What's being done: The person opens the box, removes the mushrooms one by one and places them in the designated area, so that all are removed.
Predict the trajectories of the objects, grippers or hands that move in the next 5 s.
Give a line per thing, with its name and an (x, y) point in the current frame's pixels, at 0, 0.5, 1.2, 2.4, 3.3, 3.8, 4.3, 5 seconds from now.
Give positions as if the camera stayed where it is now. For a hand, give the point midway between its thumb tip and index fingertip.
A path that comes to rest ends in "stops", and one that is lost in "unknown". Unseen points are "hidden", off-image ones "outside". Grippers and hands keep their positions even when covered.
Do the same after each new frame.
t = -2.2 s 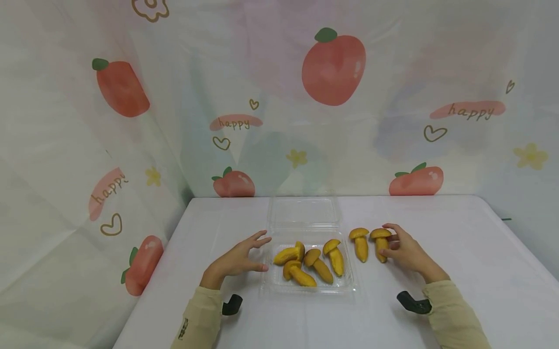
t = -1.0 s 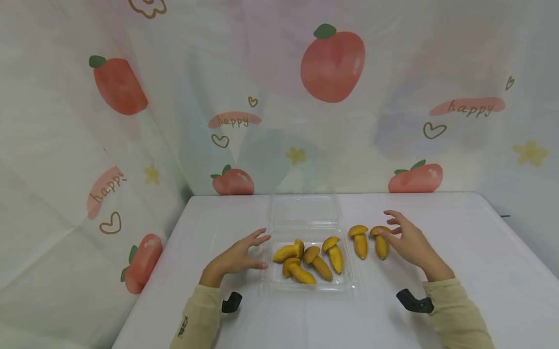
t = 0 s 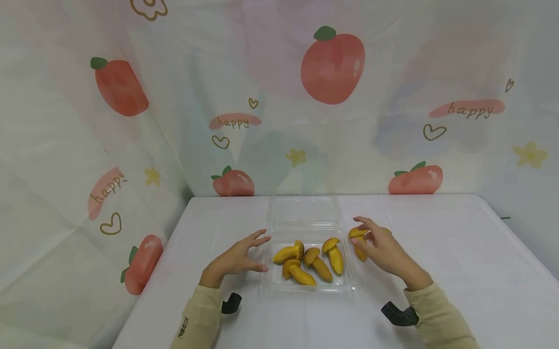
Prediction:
brownish-yellow toy mushroom: (317, 264) (317, 264) (317, 264) (317, 264) (314, 261) (314, 256) (322, 251) (339, 242)
right hand: (360, 229) (348, 236) (331, 247) (317, 262) (320, 260) (320, 254) (327, 249) (345, 239)

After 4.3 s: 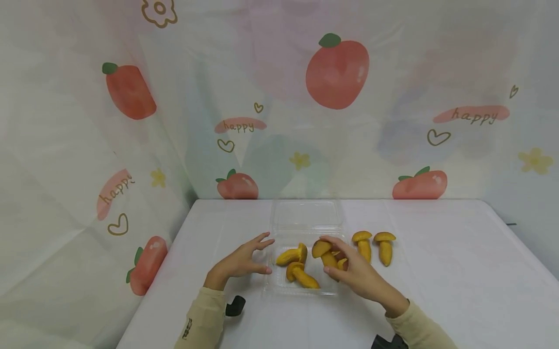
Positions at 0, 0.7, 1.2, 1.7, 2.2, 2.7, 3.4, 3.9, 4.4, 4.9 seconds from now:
brownish-yellow toy mushroom: (326, 254) (342, 245) (355, 240) (368, 234) (381, 231) (392, 232) (405, 236) (411, 239) (415, 245) (409, 247)
right hand: (331, 253) (348, 242) (360, 237) (374, 231) (387, 228) (397, 229) (410, 231) (417, 234) (423, 239) (417, 242)

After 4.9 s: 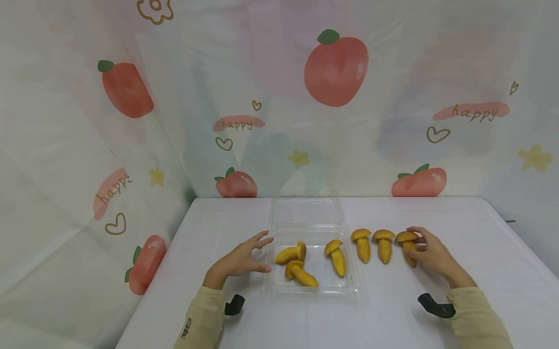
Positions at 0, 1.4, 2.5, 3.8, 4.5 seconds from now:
right hand: (416, 240) (423, 224) (379, 229) (350, 245) (328, 256)

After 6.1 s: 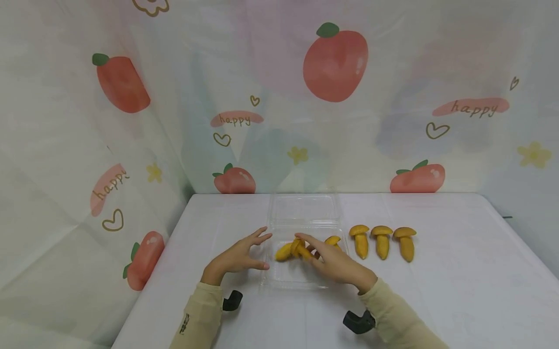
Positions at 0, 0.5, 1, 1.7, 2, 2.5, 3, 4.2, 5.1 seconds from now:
yellow toy mushroom: (302, 251) (315, 243) (329, 239) (357, 238) (368, 232) (387, 227) (399, 225) (419, 224) (430, 227)
right hand: (312, 246) (321, 239) (335, 234) (364, 233) (376, 229) (394, 223) (408, 220) (428, 217) (439, 219)

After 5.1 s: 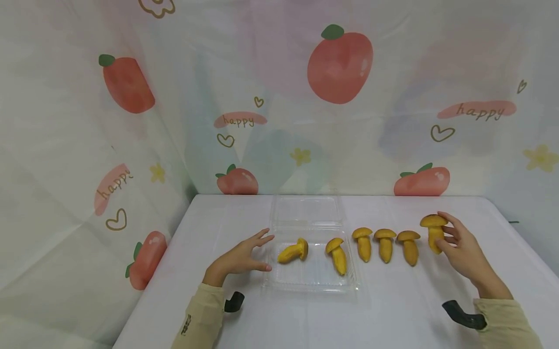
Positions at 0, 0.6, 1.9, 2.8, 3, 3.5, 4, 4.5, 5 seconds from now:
yellow toy mushroom: (434, 231) (440, 239) (433, 248) stops
right hand: (444, 223) (450, 232) (445, 239) (450, 235) (455, 235) (459, 228) (448, 222) (425, 223) (404, 228)

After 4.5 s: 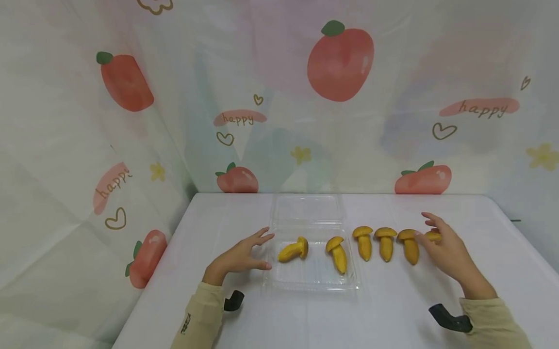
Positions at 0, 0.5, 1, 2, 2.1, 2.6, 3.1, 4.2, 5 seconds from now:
yellow toy mushroom: (337, 253) (337, 253) (337, 253) (337, 253) (337, 253) (337, 254) (337, 262) (337, 264) (337, 248)
right hand: (426, 222) (405, 227) (385, 233) (354, 244) (349, 245) (345, 251) (344, 252) (345, 253) (346, 236)

